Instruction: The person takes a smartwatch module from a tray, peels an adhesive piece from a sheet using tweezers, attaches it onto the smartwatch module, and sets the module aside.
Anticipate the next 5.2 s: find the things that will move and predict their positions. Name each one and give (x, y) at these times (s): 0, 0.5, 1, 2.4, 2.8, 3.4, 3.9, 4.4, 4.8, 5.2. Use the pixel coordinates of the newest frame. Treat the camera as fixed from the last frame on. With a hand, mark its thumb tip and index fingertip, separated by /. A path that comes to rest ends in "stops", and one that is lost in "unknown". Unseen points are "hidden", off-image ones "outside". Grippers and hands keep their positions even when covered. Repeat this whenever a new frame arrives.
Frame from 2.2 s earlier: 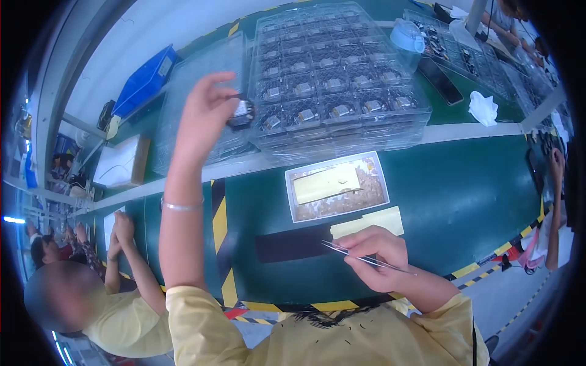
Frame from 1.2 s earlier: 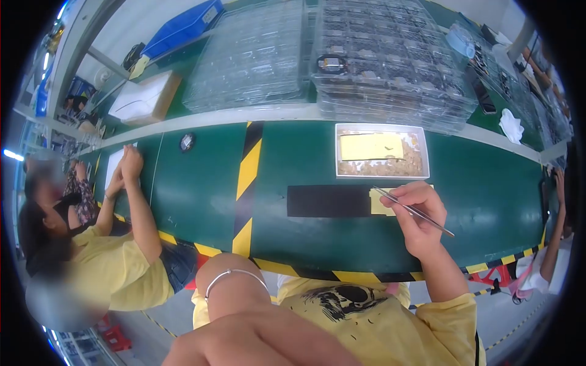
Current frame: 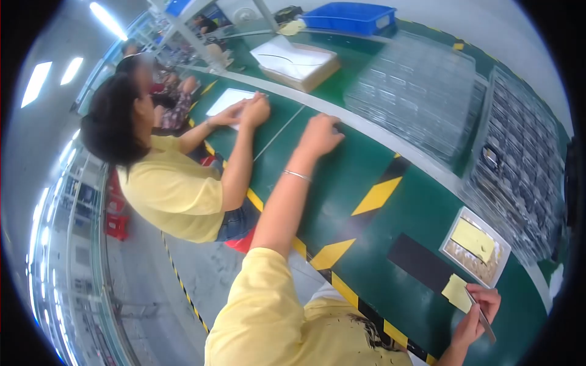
round black smartwatch module: (335, 130) (445, 226) (455, 272) (446, 290) (447, 291) (446, 293) (443, 286) stops
metal tweezers: (481, 315) (481, 316) (475, 308) (463, 314) (458, 309) (476, 302) (511, 305) (494, 305) (488, 306) (488, 307)
left hand: (340, 135)/(339, 124) (453, 203)/(454, 210) (456, 266)/(467, 262) (451, 292)/(456, 286) (452, 292)/(456, 289) (454, 293)/(455, 292) (444, 289)/(449, 282) (445, 288)/(453, 279) stops
right hand: (475, 304)/(478, 296) (475, 305)/(476, 299) (465, 293)/(472, 285) (455, 303)/(459, 294) (453, 301)/(459, 295) (470, 292)/(475, 290) (510, 297)/(499, 293) (489, 293)/(487, 294) (478, 296)/(485, 296) (478, 296)/(483, 297)

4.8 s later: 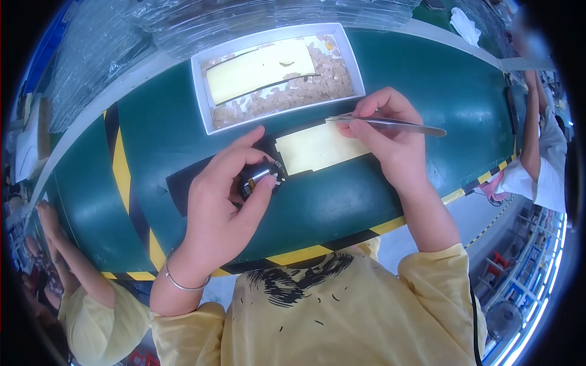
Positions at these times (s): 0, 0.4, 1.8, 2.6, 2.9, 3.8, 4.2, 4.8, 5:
round black smartwatch module: (260, 178) (260, 177) (240, 184) (241, 191) (241, 189) (228, 188) (237, 193) stops
metal tweezers: (387, 124) (386, 124) (337, 174) (340, 184) (341, 187) (302, 225) (304, 234) (304, 221) (304, 226)
left hand: (267, 180)/(262, 160) (266, 178)/(262, 156) (243, 188)/(244, 149) (247, 197)/(249, 162) (247, 194)/(250, 161) (230, 171)/(249, 153) (231, 183)/(255, 160) (234, 184)/(257, 159) (236, 184)/(258, 161)
right hand: (351, 124)/(363, 116) (351, 124)/(363, 119) (327, 180)/(347, 160) (324, 198)/(347, 167) (316, 203)/(343, 176) (291, 214)/(284, 224) (288, 214)/(292, 227) (291, 212)/(296, 223) (294, 219)/(291, 225)

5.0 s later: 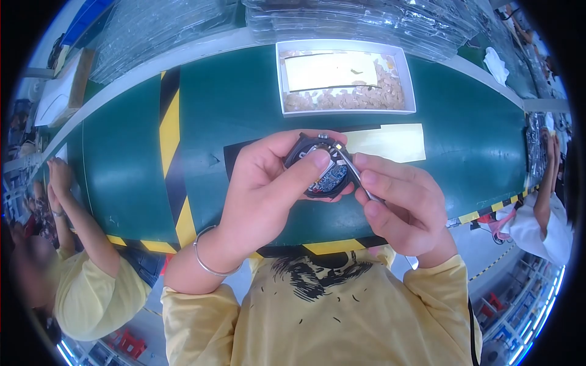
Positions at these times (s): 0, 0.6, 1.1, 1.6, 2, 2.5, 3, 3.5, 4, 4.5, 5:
round black smartwatch module: (320, 167) (320, 166) (316, 165) (313, 164) (319, 163) (324, 158) (327, 158) (323, 157) (310, 153) (271, 153) (291, 136)
metal tweezers: (375, 200) (373, 204) (374, 197) (382, 194) (393, 190) (393, 193) (396, 193) (394, 198) (413, 207) (430, 180) (433, 184)
left hand: (321, 156)/(340, 141) (320, 156)/(337, 134) (321, 159)/(335, 135) (320, 160)/(330, 132) (325, 158)/(336, 129) (324, 154)/(333, 136) (325, 158)/(334, 139) (325, 154)/(333, 144) (311, 138)/(322, 130) (289, 124)/(294, 120) (315, 102)/(320, 129)
right hand: (363, 195)/(367, 196) (359, 193)/(374, 205) (358, 183)/(370, 194) (354, 181)/(371, 186) (368, 179)/(380, 179) (371, 180)/(383, 185) (370, 178)/(386, 183) (368, 182)/(378, 186) (374, 188)/(385, 191) (418, 171)/(428, 170) (430, 181)/(440, 182)

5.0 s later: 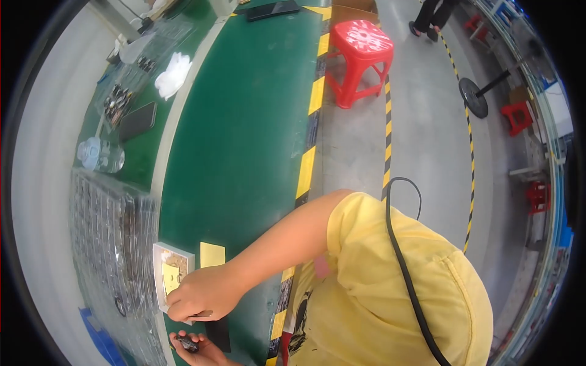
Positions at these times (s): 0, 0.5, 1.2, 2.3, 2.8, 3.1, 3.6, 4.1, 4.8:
round black smartwatch module: (187, 344) (200, 350) (165, 344) (115, 280) stops
metal tweezers: (197, 316) (197, 314) (197, 311) (198, 313) (198, 310) (202, 307) (204, 299) stops
left hand: (172, 340)/(181, 341) (187, 351)/(183, 339) (151, 345)/(143, 332) (106, 291)/(103, 287) (113, 298)/(116, 297) (145, 332)/(143, 333) (183, 345)/(184, 344) outside outside
right hand: (193, 321)/(192, 317) (191, 316)/(191, 313) (198, 316)/(191, 318) (200, 319)/(189, 321) (198, 315)/(190, 317) (203, 311)/(196, 312) (207, 304)/(200, 303) stops

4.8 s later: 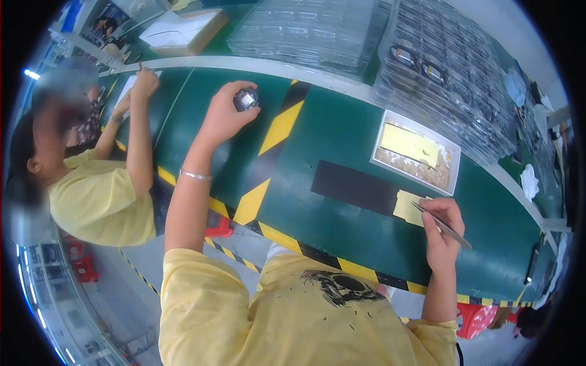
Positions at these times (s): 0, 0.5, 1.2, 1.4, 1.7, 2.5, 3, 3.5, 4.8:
round black smartwatch module: (245, 100) (400, 193) (397, 213) (395, 216) (396, 220) (391, 207) (385, 196) (385, 196) (389, 182)
metal tweezers: (441, 224) (438, 229) (428, 241) (427, 241) (426, 240) (477, 201) (455, 212) (457, 210) (456, 193)
left hand: (256, 110)/(253, 86) (404, 181)/(413, 175) (403, 214)/(412, 202) (402, 217)/(411, 206) (406, 220)/(413, 212) (394, 207)/(405, 197) (386, 200)/(395, 187) (385, 199)/(395, 187) (396, 184)/(404, 169)
right hand: (426, 214)/(428, 206) (418, 219)/(422, 211) (409, 219)/(411, 212) (410, 222)/(411, 216) (408, 225)/(412, 219) (466, 190)/(458, 186) (443, 209)/(448, 203) (445, 206)/(450, 201) (456, 195)/(457, 187)

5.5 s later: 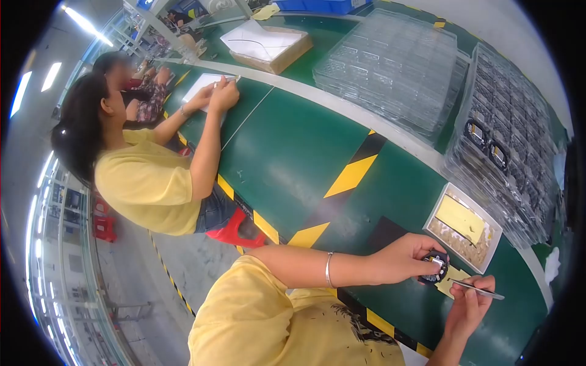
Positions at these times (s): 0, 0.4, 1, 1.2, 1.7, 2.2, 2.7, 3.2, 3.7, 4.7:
metal tweezers: (476, 288) (476, 290) (477, 290) (478, 290) (474, 294) (467, 302) (466, 301) (465, 301) (441, 316) (451, 310)
right hand: (471, 289)/(477, 283) (470, 288)/(475, 283) (474, 288)/(478, 285) (473, 287)/(478, 283) (470, 293)/(476, 289) (460, 302)/(470, 299) (457, 300)/(466, 298) (455, 301)/(465, 299) (429, 305)/(441, 305) (442, 306)/(451, 305)

